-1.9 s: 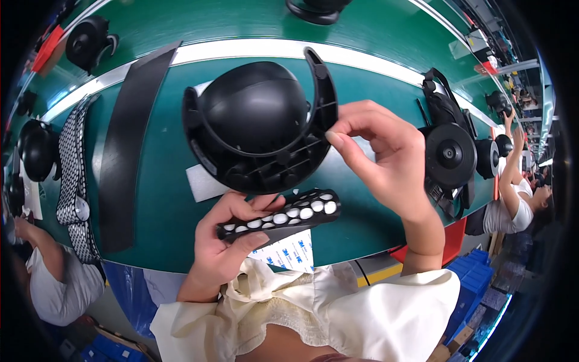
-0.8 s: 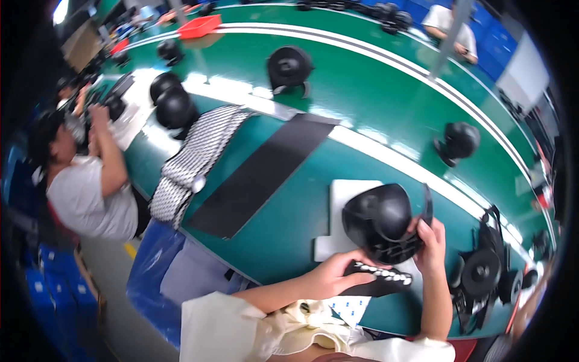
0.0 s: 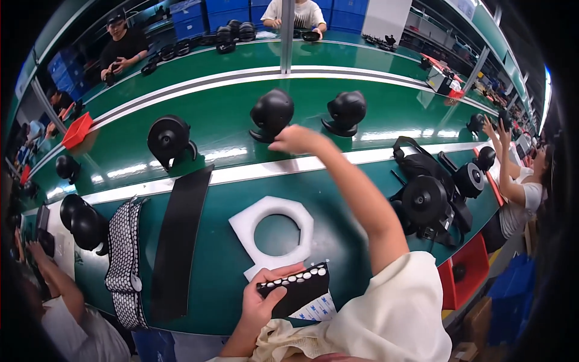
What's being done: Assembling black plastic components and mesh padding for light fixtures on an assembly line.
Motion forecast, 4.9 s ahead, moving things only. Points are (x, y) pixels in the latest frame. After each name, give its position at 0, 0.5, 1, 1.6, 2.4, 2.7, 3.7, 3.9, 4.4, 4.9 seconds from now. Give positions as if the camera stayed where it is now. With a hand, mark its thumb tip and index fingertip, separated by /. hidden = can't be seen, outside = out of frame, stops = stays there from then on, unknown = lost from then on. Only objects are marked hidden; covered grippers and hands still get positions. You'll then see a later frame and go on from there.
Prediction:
black round housing with crescent base: (346, 111) (354, 93) (266, 206) (290, 218) (282, 218) (282, 218) (270, 225) (268, 225) (279, 219) (285, 216)
folded black sheet of adhesive pads with white dots: (297, 286) (305, 286) (264, 279) (281, 273) (285, 274) (286, 271) (300, 265) stops
left hand: (285, 287)/(280, 284) (293, 292)/(291, 286) (253, 286)/(249, 290) (269, 281)/(263, 282) (285, 282)/(273, 272) (278, 279)/(265, 271) (298, 275)/(284, 271) (300, 275)/(284, 270) (299, 277)/(284, 271) (295, 277)/(284, 271)
right hand: (272, 150)/(282, 142) (355, 107)/(368, 85) (298, 223)/(287, 180) (314, 226)/(287, 180) (311, 264)/(308, 252) (312, 260)/(312, 251) (264, 209)/(254, 181) (260, 209)/(251, 183) (253, 204)/(239, 175) (312, 169)/(307, 154)

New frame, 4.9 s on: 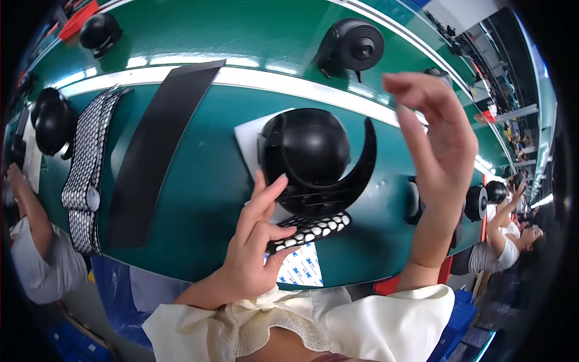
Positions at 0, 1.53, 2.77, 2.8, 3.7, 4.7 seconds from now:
black round housing with crescent base: (312, 158) (312, 160) (315, 156) (315, 156) (293, 148) (301, 153)
folded black sheet of adhesive pads with white dots: (309, 230) (306, 229) (287, 248) (286, 249) (297, 237) (301, 231)
left hand: (297, 242)/(287, 233) (285, 236)/(282, 231) (283, 238)/(277, 232) (283, 238)/(279, 232) (288, 255)/(281, 248) (282, 250)/(277, 244)
right hand: (389, 115)/(392, 93) (377, 136)/(338, 126) (318, 256)/(312, 244) (319, 258)/(312, 245) (304, 191)/(306, 153) (342, 182)/(344, 178)

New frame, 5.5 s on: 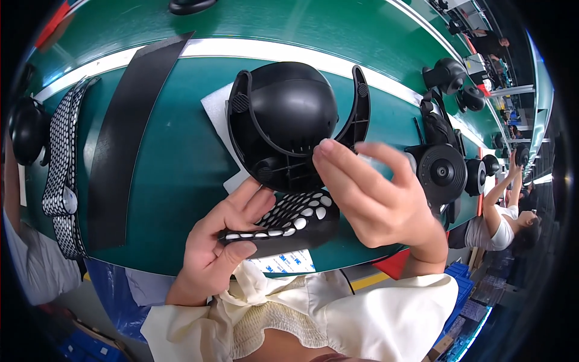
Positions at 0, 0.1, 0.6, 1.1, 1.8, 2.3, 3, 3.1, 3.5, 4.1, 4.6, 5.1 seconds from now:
black round housing with crescent base: (291, 123) (292, 122) (280, 119) (318, 131) (295, 128) stops
folded black sheet of adhesive pads with white dots: (288, 224) (287, 222) (273, 234) (275, 254) (276, 242) (276, 233) (285, 221) (284, 219) (279, 214) (278, 224) (288, 243) (291, 263)
left hand: (254, 243)/(255, 235) (252, 241)/(256, 233) (236, 241)/(233, 230) (237, 255)/(229, 240) (271, 235)/(268, 226) (274, 229)/(264, 214) (284, 229)/(278, 214) (282, 228)/(277, 212) (274, 221)/(263, 206) (270, 228)/(257, 211) (278, 239)/(267, 219) (276, 255)/(273, 229)
right hand: (346, 187)/(329, 169) (346, 185)/(332, 162) (329, 177)/(312, 164) (346, 246)/(344, 210) (329, 233)/(328, 218) (325, 234)/(319, 226) (356, 162)/(360, 156) (359, 159)/(361, 152) (354, 171)/(363, 154) (319, 225)/(327, 195) (367, 244)/(353, 236) (349, 270)/(348, 252)

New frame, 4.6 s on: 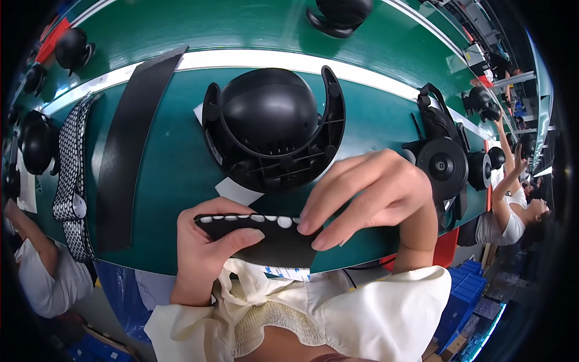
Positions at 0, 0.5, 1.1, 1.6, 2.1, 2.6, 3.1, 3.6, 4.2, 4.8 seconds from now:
black round housing with crescent base: (273, 127) (273, 127) (258, 137) (251, 137) (260, 132) (347, 108) outside (414, 18) stops
black round housing with crescent base: (342, 13) (342, 13) (342, 13) (342, 13) (342, 13) (342, 13) (342, 13) (429, 37) (446, 49) (438, 10)
folded black sheet of adhesive pads with white dots: (267, 237) (271, 257) (296, 243) (294, 242) (296, 239) (305, 241) (291, 242) (270, 235) (270, 235) (196, 261)
left hand: (262, 236)/(252, 217) (260, 251)/(258, 226) (283, 263)/(291, 247) (280, 261)/(285, 242) (283, 258)/(289, 242) (288, 262)/(294, 247) (272, 258)/(279, 244) (255, 242)/(255, 230) (246, 242)/(247, 234) (187, 271)/(179, 242)
right hand: (345, 238)/(326, 229) (327, 264)/(325, 246) (310, 186)/(306, 183) (307, 190)/(306, 183) (302, 190)/(304, 140) (327, 132)/(316, 141) (301, 30)/(311, 32) (407, 35)/(420, 15) (439, 50)/(445, 43) (390, 51)/(404, 24)

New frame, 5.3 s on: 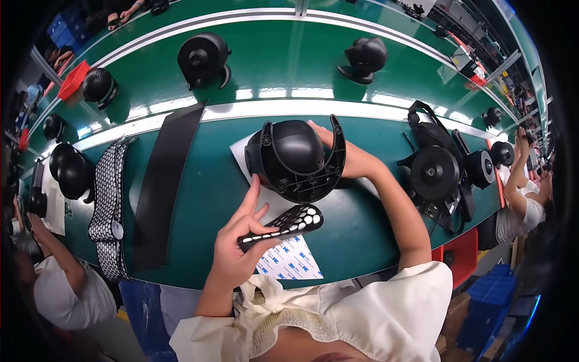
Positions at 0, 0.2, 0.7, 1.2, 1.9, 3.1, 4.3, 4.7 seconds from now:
black round housing with crescent base: (297, 158) (292, 158) (292, 158) (292, 158) (292, 158) (276, 159) (288, 161) (285, 153)
folded black sheet of adhesive pads with white dots: (285, 225) (273, 233) (284, 236) (276, 237) (278, 236) (294, 225) (284, 228) (292, 218)
left hand: (278, 240)/(270, 235) (270, 240)/(259, 235) (270, 239)/(262, 224) (261, 238)/(251, 232) (285, 240)/(281, 224) (287, 235)/(283, 225) (275, 235)/(270, 228) (283, 237)/(282, 217)
right hand: (318, 176)/(307, 132) (362, 173)/(370, 159) (298, 242)/(301, 226) (304, 231)/(298, 217) (314, 228)/(317, 212) (280, 144)/(274, 112) (337, 139)/(334, 126) (326, 170)/(321, 132)

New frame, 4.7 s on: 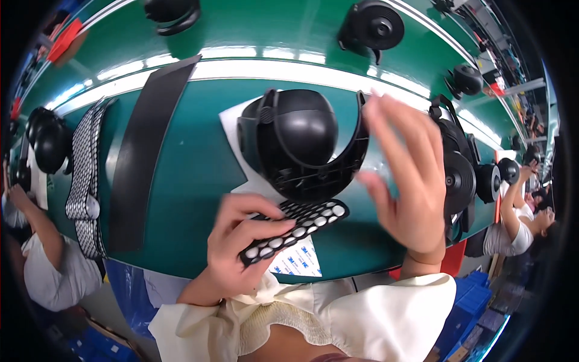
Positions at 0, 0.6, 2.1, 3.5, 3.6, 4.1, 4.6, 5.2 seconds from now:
black round housing with crescent base: (300, 142) (289, 141) (289, 140) (293, 141) (293, 141) (302, 144) (304, 143) (307, 142)
folded black sheet of adhesive pads with white dots: (297, 226) (272, 224) (296, 223) (280, 231) (284, 223) (322, 226) (320, 229) (327, 223)
left hand: (283, 247)/(284, 227) (278, 237)/(271, 220) (283, 243)/(275, 225) (279, 242)/(286, 229) (281, 242)/(286, 228) (309, 249)/(307, 233) (310, 256)/(304, 246) (304, 249)/(299, 236)
right hand: (355, 178)/(363, 128) (311, 253)/(289, 228) (334, 174)/(334, 166) (302, 254)/(293, 232) (307, 255)/(296, 235) (364, 190)/(374, 159) (341, 202)/(341, 169) (367, 177)/(370, 167)

